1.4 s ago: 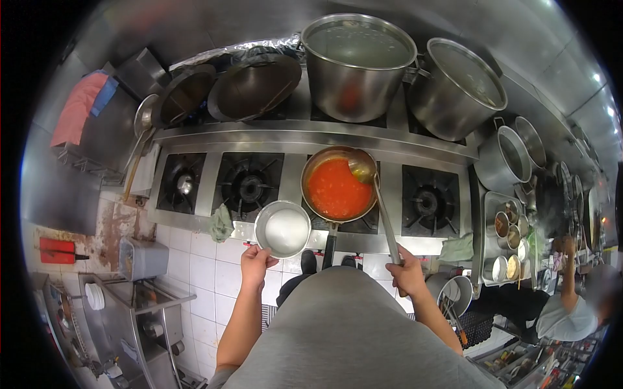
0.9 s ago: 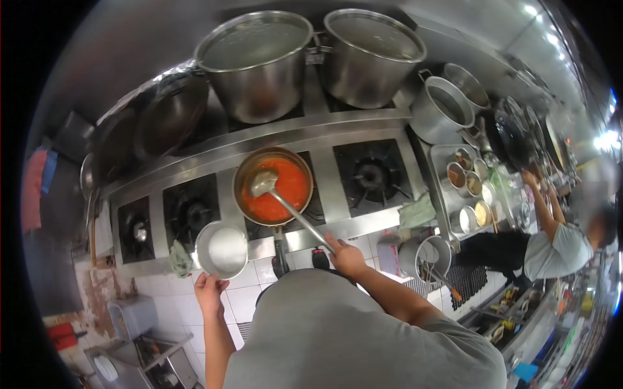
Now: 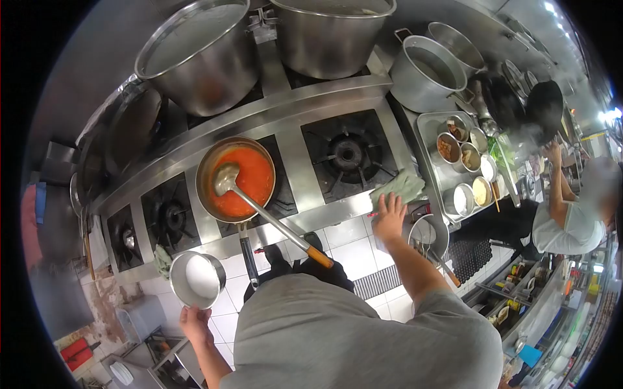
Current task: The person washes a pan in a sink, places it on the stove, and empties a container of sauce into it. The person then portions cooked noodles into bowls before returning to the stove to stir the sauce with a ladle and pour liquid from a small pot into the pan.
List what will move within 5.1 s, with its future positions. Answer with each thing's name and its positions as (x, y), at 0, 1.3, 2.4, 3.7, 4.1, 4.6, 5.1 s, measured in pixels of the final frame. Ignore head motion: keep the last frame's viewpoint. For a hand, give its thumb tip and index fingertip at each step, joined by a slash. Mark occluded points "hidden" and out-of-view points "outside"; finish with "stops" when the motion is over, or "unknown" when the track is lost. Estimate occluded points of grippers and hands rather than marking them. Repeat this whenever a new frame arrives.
small metal pot: (198, 279) (192, 299) (196, 271) (182, 257) (180, 258) (183, 264) (179, 273)
long metal ladle with wooden handle: (272, 220) (272, 220) (272, 220) (276, 196) (279, 198) (284, 196) (286, 195)
green cloth: (398, 189) (329, 115) (400, 166) (392, 177) stops
left hand: (193, 302)/(193, 299) (194, 323)/(193, 321) (192, 295)/(195, 292) (178, 277)/(180, 279) (178, 278)/(181, 279) (180, 282)/(182, 288) (180, 292)/(181, 297)
right hand: (380, 218)/(384, 192) (332, 117)/(328, 111) (398, 176)/(400, 166) (297, 257)/(302, 237) (295, 264)/(299, 245) (299, 261)/(304, 243) (299, 260)/(304, 240)

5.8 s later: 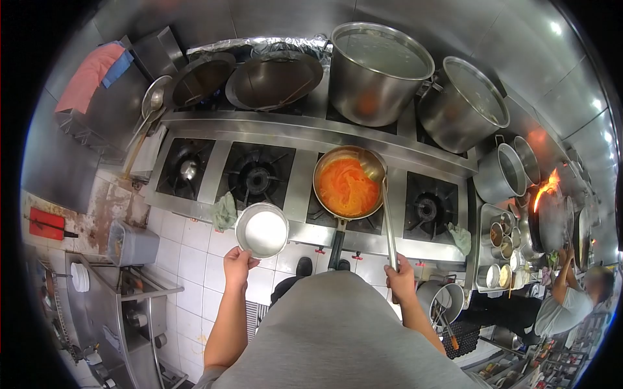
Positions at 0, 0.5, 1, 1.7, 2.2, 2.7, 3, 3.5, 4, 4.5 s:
small metal pot: (262, 230) (265, 228) (264, 229) (265, 229) (266, 228) (267, 227) (266, 227) (266, 225) (274, 226) (279, 223)
left hand: (249, 248)/(249, 252) (250, 246)/(250, 250) (250, 246)/(251, 250) (252, 246)/(252, 251) (253, 245)/(252, 249) (253, 244)/(251, 249) (253, 244)/(251, 249) (252, 243)/(252, 247) (258, 244)/(259, 248) (262, 241)/(263, 244)

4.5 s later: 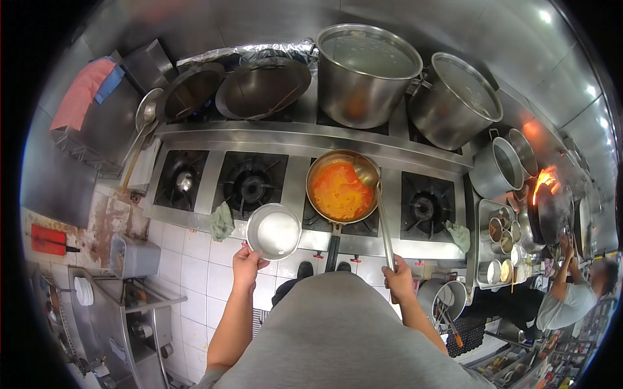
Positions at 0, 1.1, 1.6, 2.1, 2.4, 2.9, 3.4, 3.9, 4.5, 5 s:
small metal pot: (274, 231) (279, 226) (282, 227) (278, 227) (277, 230) (278, 227) (283, 214) (298, 182) (318, 155) (330, 150)
long metal ladle with wooden handle: (384, 219) (382, 217) (383, 219) (374, 222) (364, 233) (373, 231) (382, 224) (382, 218) (369, 231) (380, 223)
left hand: (258, 249)/(259, 252) (262, 241)/(265, 243) (266, 242)/(266, 246) (263, 243)/(262, 248) (262, 246)/(262, 251) (262, 244)/(264, 247) (267, 229)/(268, 234) (279, 198)/(277, 204) (297, 169)/(291, 176) (309, 162)/(304, 169)
right hand: (383, 267)/(388, 255) (383, 264)/(387, 253) (382, 266)/(386, 253) (376, 262)/(380, 249) (376, 260)/(369, 255) (379, 265)/(376, 256) (383, 261)/(384, 246) (386, 257)/(391, 238) (380, 259)/(374, 260) (380, 257)/(379, 248)

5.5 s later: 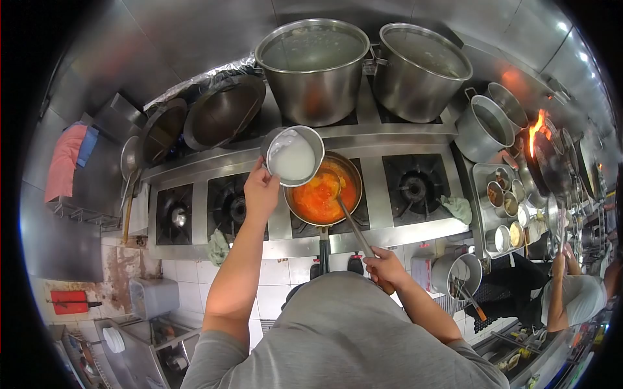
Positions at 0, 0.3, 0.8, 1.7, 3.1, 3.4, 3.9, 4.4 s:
small metal pot: (293, 156) (294, 154) (294, 151) (297, 151) (297, 148) (298, 147) (299, 143) (298, 141)
long metal ladle with wooden handle: (355, 230) (352, 231) (364, 215) (352, 230) (358, 225) (367, 216) (354, 239) (359, 222)
left hand: (276, 174)/(270, 182) (276, 173)/(270, 181) (276, 170)/(271, 178) (278, 170)/(273, 177) (277, 168)/(271, 177) (276, 167)/(271, 176) (280, 164)/(273, 172) (280, 161)/(273, 169)
right hand: (366, 258)/(364, 254) (366, 258)/(362, 258) (371, 249)/(375, 231) (366, 260)/(364, 260) (365, 257)/(364, 246) (373, 250)/(376, 237) (369, 261)/(365, 262) (367, 253)/(365, 249)

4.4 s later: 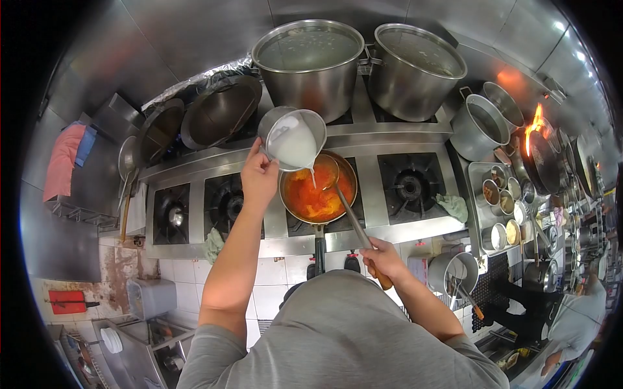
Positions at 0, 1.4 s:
small metal pot: (293, 139) (247, 261)
long metal ladle with wooden handle: (353, 220) (352, 202)
left hand: (275, 159)/(268, 166) (244, 279)/(246, 282)
right hand: (362, 250)/(360, 246) (364, 239)/(363, 229)

